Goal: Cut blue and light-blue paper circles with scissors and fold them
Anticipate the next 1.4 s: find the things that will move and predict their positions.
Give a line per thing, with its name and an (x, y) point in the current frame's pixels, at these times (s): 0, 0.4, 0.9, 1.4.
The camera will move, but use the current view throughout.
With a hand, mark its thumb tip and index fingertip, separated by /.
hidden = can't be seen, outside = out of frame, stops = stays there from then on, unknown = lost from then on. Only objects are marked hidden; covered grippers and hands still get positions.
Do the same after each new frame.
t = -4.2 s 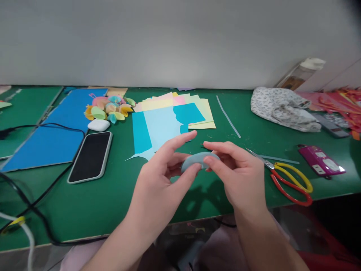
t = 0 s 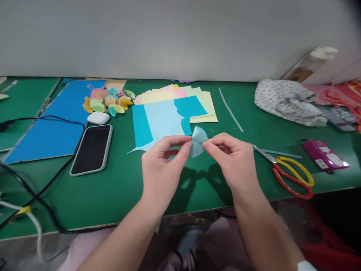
folded light-blue paper circle: (198, 142) (201, 139) (198, 150) (196, 146)
left hand: (191, 144)/(192, 140) (193, 145)/(193, 137) (196, 143)/(196, 145) (191, 137)/(194, 145)

